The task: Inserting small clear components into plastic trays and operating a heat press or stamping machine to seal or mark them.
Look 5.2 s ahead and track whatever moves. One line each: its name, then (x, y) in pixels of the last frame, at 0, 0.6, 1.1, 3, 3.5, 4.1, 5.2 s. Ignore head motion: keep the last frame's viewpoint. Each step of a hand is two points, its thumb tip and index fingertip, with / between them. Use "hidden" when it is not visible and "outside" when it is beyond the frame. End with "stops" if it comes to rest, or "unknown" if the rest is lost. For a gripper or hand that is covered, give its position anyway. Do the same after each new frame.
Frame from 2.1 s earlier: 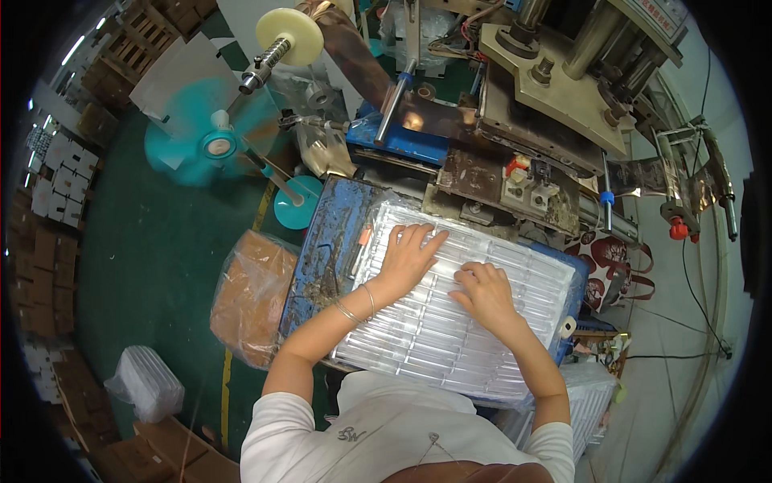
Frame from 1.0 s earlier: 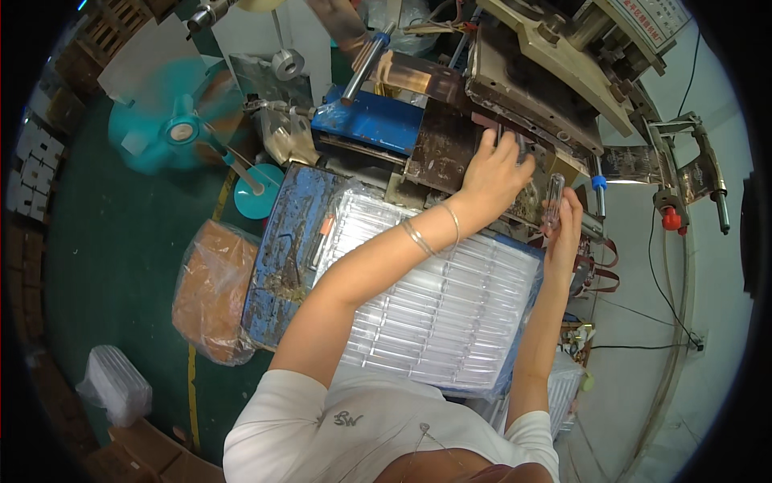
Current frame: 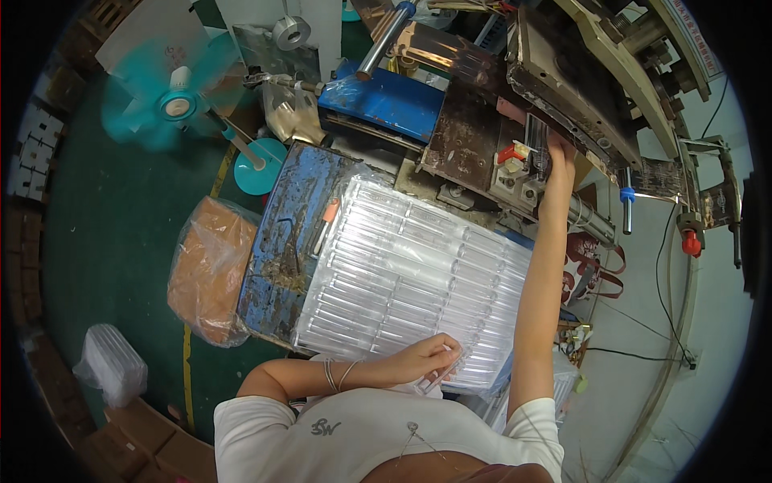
clear plastic tube: (539, 145) (537, 150) hidden (534, 160) (534, 160) (544, 148) (448, 377)
clear plastic tube: hidden hidden hidden (438, 281) (524, 245) (572, 218) (537, 147)
left hand: (455, 353)/(462, 357) (452, 372)/(458, 364) (450, 378)/(456, 367) (417, 262)/(428, 245) (427, 248)/(437, 218) (555, 184)/(565, 168) (453, 382)/(460, 362)

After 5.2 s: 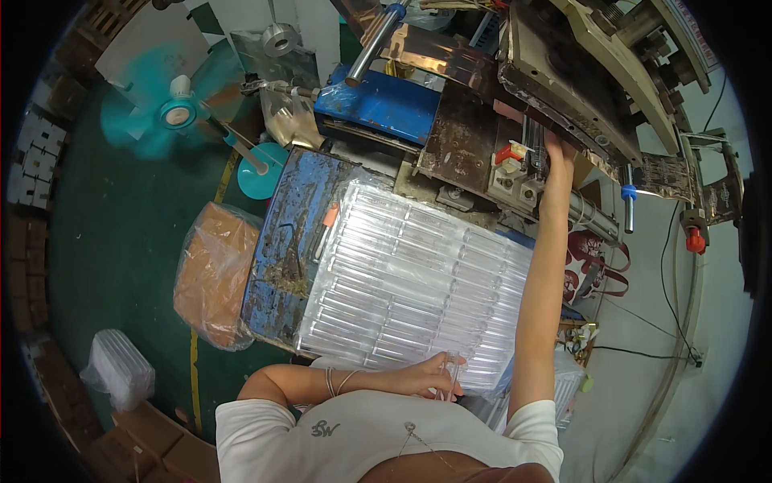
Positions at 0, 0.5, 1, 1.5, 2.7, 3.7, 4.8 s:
clear plastic tube: (450, 378) (450, 377) (437, 360) hidden hidden hidden hidden
clear plastic tube: (538, 145) (539, 146) (538, 147) (535, 160) (534, 148) (436, 372) (426, 354)
clear plastic tube: hidden hidden hidden (445, 308) (586, 244) (548, 148) (546, 148)
left hand: (454, 383)/(463, 364) (452, 386)/(462, 367) (448, 366)/(448, 347) (411, 286)/(431, 268) (543, 188)/(554, 157) (445, 364)/(444, 364) (432, 342)/(437, 349)
right hand: (555, 134)/(552, 122) (556, 135)/(551, 123) (562, 148)/(556, 134) (438, 319)/(445, 303) (581, 236)/(578, 217) (556, 135)/(557, 123) (558, 139)/(556, 126)

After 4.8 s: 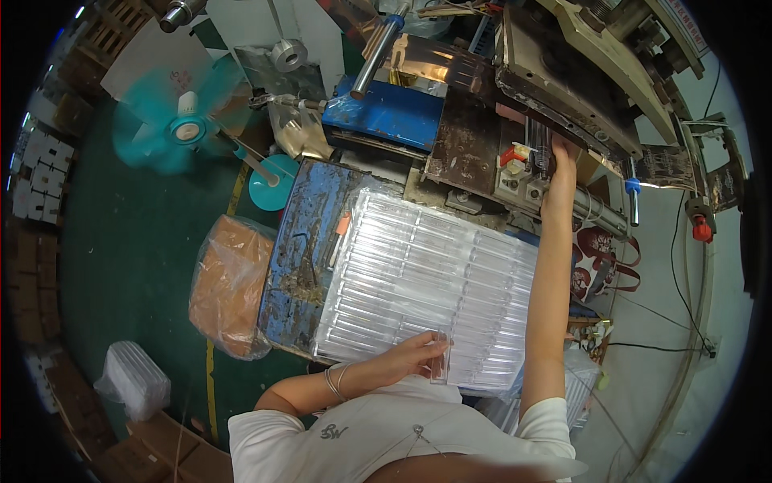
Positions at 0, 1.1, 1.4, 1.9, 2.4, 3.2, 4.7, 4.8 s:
clear plastic tube: (440, 356) (428, 312) hidden hidden hidden hidden hidden hidden
clear plastic tube: (542, 147) (533, 162) (533, 162) (533, 162) (533, 162) (528, 312) (433, 377) (433, 374)
clear plastic tube: hidden hidden hidden (443, 335) (556, 253) (560, 162) (542, 149) (543, 146)
left hand: (445, 343)/(450, 350) (429, 325)/(420, 303) (424, 317)/(432, 299) (420, 303)/(435, 290) (459, 256)/(471, 227) (509, 324)/(521, 296) (449, 363)/(456, 367) (448, 364)/(455, 367)
right hand: (558, 137)/(556, 125) (580, 187)/(576, 171) (477, 307)/(485, 293) (436, 353)/(440, 338) (566, 252)/(561, 234) (560, 163)/(564, 153) (555, 133)/(552, 123) (555, 133)/(552, 123)

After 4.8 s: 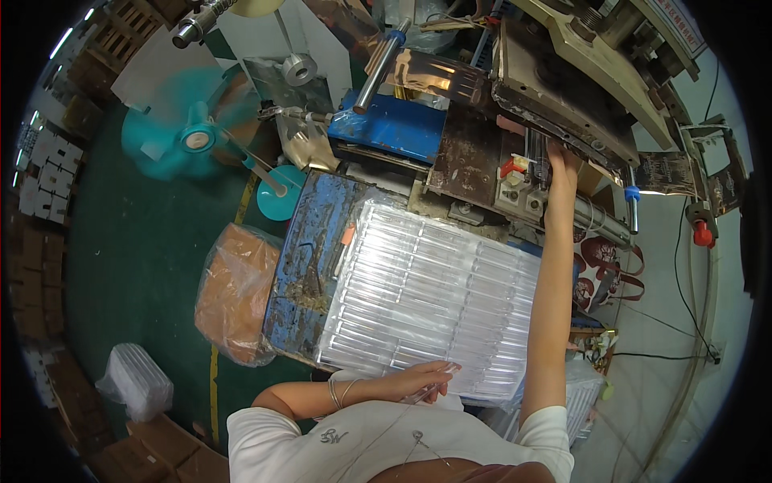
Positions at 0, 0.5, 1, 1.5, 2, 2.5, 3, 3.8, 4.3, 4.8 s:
clear plastic tube: (434, 382) (428, 380) (432, 375) (441, 374) (441, 356) hidden hidden hidden hidden hidden
clear plastic tube: (542, 157) (538, 158) (540, 157) (540, 156) (544, 169) (544, 169) (544, 169) (558, 166) (453, 362) (425, 379)
clear plastic tube: hidden hidden hidden hidden hidden (448, 346) (444, 347) (578, 212) (534, 167) (533, 166)
left hand: (449, 373)/(457, 376) (447, 376)/(451, 366) (448, 375)/(453, 362) (448, 384)/(454, 368) (442, 375)/(446, 352) (421, 327)/(435, 313) (397, 325)/(412, 304) (551, 189)/(560, 170) (445, 337)/(451, 341) (433, 363)/(444, 366)
right hand: (556, 143)/(553, 134) (556, 145)/(552, 136) (559, 145)/(556, 134) (554, 145)/(553, 133) (570, 160)/(569, 151) (443, 357)/(448, 344) (453, 357)/(457, 344) (583, 209)/(581, 199) (534, 149)/(543, 151) (539, 147)/(544, 139)

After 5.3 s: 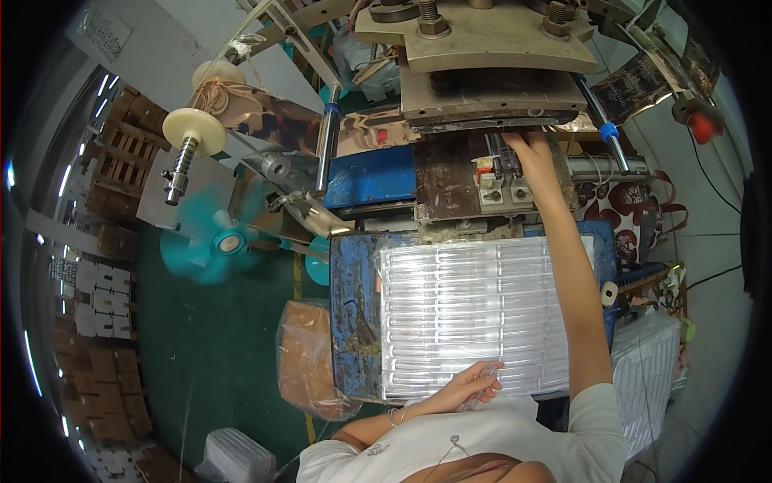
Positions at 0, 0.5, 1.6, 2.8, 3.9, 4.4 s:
clear plastic tube: (507, 157) (509, 156) (509, 159) (474, 163) (500, 348) (468, 363)
clear plastic tube: hidden hidden hidden (502, 319) (518, 152) (510, 155)
left hand: (491, 377)/(501, 367) (491, 382)/(499, 370) (491, 388)/(499, 374) (436, 325)/(427, 304) (499, 363)/(495, 338) (461, 352)/(468, 346)
right hand: (507, 134)/(509, 128) (509, 132)/(511, 122) (509, 134)/(514, 123) (512, 336)/(511, 321) (523, 150)/(527, 148) (509, 132)/(513, 121)

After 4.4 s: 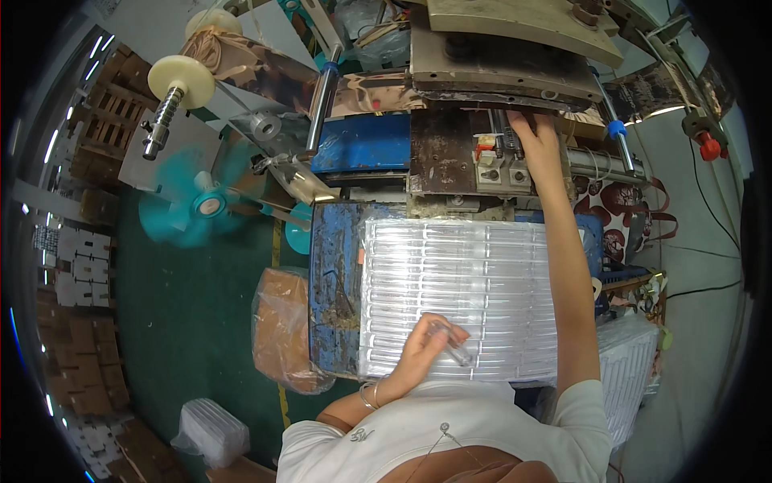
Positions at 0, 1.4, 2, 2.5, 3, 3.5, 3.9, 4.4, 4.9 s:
clear plastic tube: (450, 345) (445, 339) (448, 343) (447, 345) (471, 352) hidden hidden hidden hidden
left hand: (445, 334)/(451, 327) (450, 341)/(458, 335) (454, 344)/(463, 340) (455, 346)/(463, 341) (473, 369)/(475, 359) (458, 351)/(460, 339) (468, 364)/(469, 357) (458, 373)/(456, 362) (352, 372)/(350, 368)
right hand: (514, 113)/(518, 103) (517, 111)/(521, 100) (514, 111)/(521, 101) (517, 112)/(522, 102) (602, 232)/(597, 213) (554, 294)/(550, 271) (549, 325)/(548, 306) (536, 318)/(536, 299) (487, 305)/(497, 282)

